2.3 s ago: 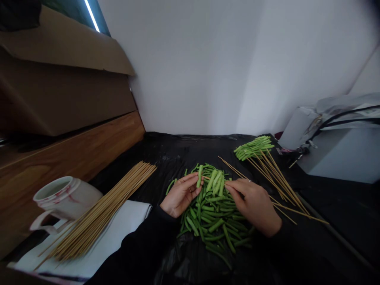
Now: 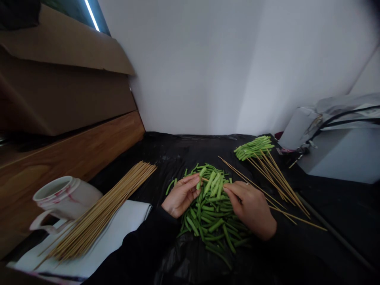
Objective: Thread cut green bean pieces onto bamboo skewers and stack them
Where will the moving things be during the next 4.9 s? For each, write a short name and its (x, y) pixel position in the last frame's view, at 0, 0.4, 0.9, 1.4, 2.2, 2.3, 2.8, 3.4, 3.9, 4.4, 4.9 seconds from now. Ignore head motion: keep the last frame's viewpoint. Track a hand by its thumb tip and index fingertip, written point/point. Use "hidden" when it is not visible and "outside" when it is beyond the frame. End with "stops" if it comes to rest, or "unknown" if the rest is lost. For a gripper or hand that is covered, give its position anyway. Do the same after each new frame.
bamboo skewer with green bean pieces: (216, 184) (216, 184) (216, 185) (215, 189) (227, 171) (228, 171) (225, 174) (223, 176) (216, 182) stops
cut green bean piece: (201, 177) (202, 176) (203, 177) (208, 183) (222, 167) (223, 167) (219, 170) (217, 172) (209, 179) stops
left hand: (200, 179)/(200, 176) (201, 179)/(201, 177) (202, 181)/(202, 178) (207, 184)/(206, 182) (204, 181)/(202, 185) (205, 185)/(201, 191) (204, 191)/(206, 192) (207, 191)/(207, 192) (197, 176)/(199, 172) stops
right hand: (228, 190)/(222, 190) (227, 191)/(222, 192) (227, 191)/(221, 194) (226, 193)/(220, 196) (238, 181)/(234, 178) (240, 180)/(235, 177) (236, 182)/(231, 181) (234, 184)/(229, 182) (229, 190)/(223, 188) stops

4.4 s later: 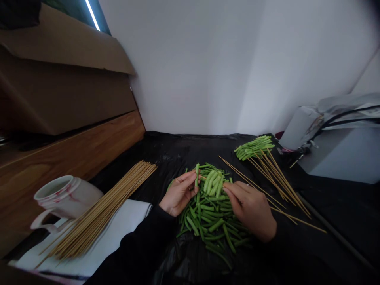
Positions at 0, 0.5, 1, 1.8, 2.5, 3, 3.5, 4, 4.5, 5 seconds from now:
bamboo skewer with green bean pieces: (216, 183) (216, 184) (215, 184) (216, 185) (214, 187) (214, 186) (214, 186) (205, 180) stops
cut green bean piece: (197, 175) (197, 176) (200, 174) (202, 173) (204, 176) (206, 177) (206, 178) (192, 175) (192, 175) (196, 171)
left hand: (198, 175)/(198, 172) (198, 176)/(199, 173) (201, 179)/(202, 177) (202, 179)/(202, 177) (204, 182)/(204, 180) (206, 182)/(205, 180) (208, 183)/(205, 181) (208, 184)/(204, 179) (205, 178)/(206, 181) (200, 175)/(204, 181)

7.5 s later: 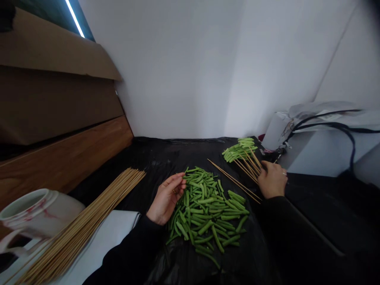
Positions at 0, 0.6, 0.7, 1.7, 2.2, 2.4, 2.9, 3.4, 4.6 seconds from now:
bamboo skewer: (233, 180) (233, 180) (233, 180) (244, 192) (267, 196) (249, 194) (253, 196) (238, 195) (231, 194)
cut green bean piece: hidden hidden hidden hidden hidden hidden (208, 204) (202, 189) hidden
left hand: (184, 179)/(185, 174) (186, 181)/(187, 177) (186, 181)/(187, 177) (196, 187)/(196, 182) (194, 189)/(195, 185) (194, 190)/(196, 188) (203, 205)/(206, 200) (197, 192)/(199, 190) (200, 196)/(203, 197)
right hand: (261, 170)/(259, 164) (237, 182)/(236, 184) (238, 181)/(236, 183) (223, 189)/(213, 183) (230, 188)/(229, 192) (222, 187)/(218, 188) (226, 184)/(224, 185) (216, 188)/(218, 192) (216, 189)/(216, 191)

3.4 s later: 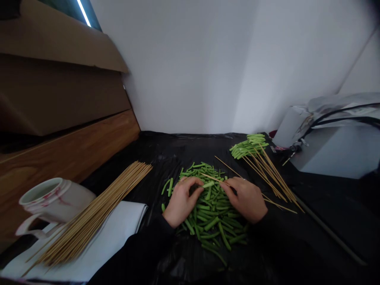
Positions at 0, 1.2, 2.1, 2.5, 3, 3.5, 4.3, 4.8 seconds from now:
bamboo skewer: (246, 192) (239, 191) (244, 197) (248, 199) (249, 199) (250, 199) (248, 203) (247, 205)
cut green bean piece: (208, 184) hidden (191, 173) (191, 174) (193, 172) (193, 172) (195, 173) (197, 175)
left hand: (203, 188)/(205, 186) (206, 191)/(210, 192) (195, 175)/(197, 178) (193, 175)/(196, 169) (193, 176)/(193, 171) (193, 175)/(194, 171) (195, 177)/(196, 173) (196, 179)/(197, 175)
right hand: (223, 184)/(225, 189) (224, 185)/(223, 188) (221, 188)/(217, 181) (225, 191)/(215, 182) (225, 191)/(215, 181) (225, 191)/(215, 182) (224, 193)/(214, 185) (221, 194)/(213, 191)

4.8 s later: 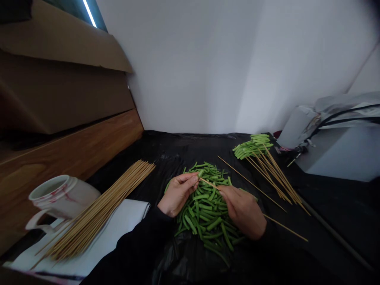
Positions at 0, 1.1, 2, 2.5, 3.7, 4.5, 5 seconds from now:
bamboo skewer: (250, 206) (248, 208) (249, 208) (248, 209) (265, 205) (250, 202) (253, 204)
cut green bean piece: (200, 174) (203, 178) (206, 182) (214, 187) (225, 179) (217, 186) (216, 188)
left hand: (199, 178)/(200, 174) (202, 181)/(203, 176) (209, 186)/(209, 188) (215, 192)/(213, 191) (202, 166)/(203, 164) (197, 175)/(202, 171) (198, 177)/(204, 174)
right hand: (224, 194)/(216, 191) (223, 195)/(218, 199) (221, 195)/(218, 201) (219, 197)/(215, 200) (230, 184)/(227, 184) (225, 190)/(219, 189) (226, 192)/(219, 189)

